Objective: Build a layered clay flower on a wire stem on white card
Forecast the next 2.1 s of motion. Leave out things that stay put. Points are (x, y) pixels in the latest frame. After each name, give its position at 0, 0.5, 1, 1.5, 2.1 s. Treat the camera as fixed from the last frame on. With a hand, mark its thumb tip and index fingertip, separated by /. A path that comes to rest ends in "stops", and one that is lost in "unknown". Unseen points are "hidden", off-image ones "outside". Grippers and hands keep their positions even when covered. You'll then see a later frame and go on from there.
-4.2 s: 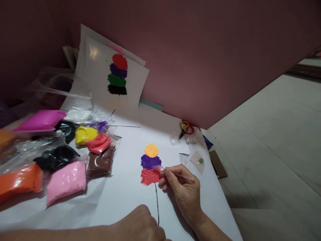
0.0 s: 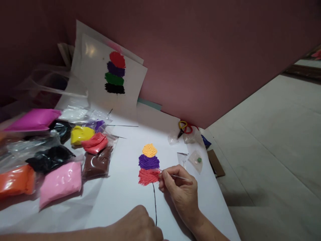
right hand: (163, 171)/(163, 178) (164, 169)/(165, 177) (166, 168)/(167, 176) (167, 167)/(168, 176) (169, 166)/(170, 175)

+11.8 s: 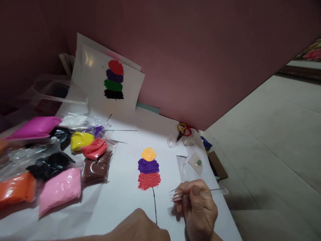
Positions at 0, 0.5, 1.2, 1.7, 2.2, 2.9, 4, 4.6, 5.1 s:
clear plastic sculpting tool: (199, 192) (197, 187) (185, 178) (186, 175) (187, 177) (188, 181) (183, 189) (193, 186) (202, 169)
right hand: (194, 185)/(185, 192) (188, 182)/(182, 185) (181, 168)/(176, 174) (182, 165)/(177, 171) (184, 167)/(179, 173) (185, 170)/(180, 175) (179, 175)/(175, 182) (190, 175)/(183, 179) (192, 160)/(187, 166)

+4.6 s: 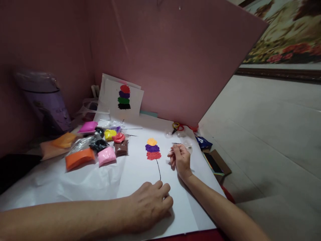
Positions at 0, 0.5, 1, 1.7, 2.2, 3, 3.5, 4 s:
clear plastic sculpting tool: (178, 150) (182, 140) (186, 141) hidden hidden hidden hidden hidden
left hand: (164, 208)/(165, 206) (170, 215)/(167, 205) (165, 219)/(164, 205) (164, 216)/(162, 209) (168, 229)/(174, 202) (170, 238)/(184, 204) (168, 233)/(170, 210) (150, 160)/(147, 163)
right hand: (175, 143)/(173, 149) (176, 136)/(175, 142) (181, 140)/(182, 147) (181, 145)/(181, 145) (182, 141)/(180, 144) (178, 147)/(174, 150) (178, 147)/(175, 151) (177, 147)/(175, 152)

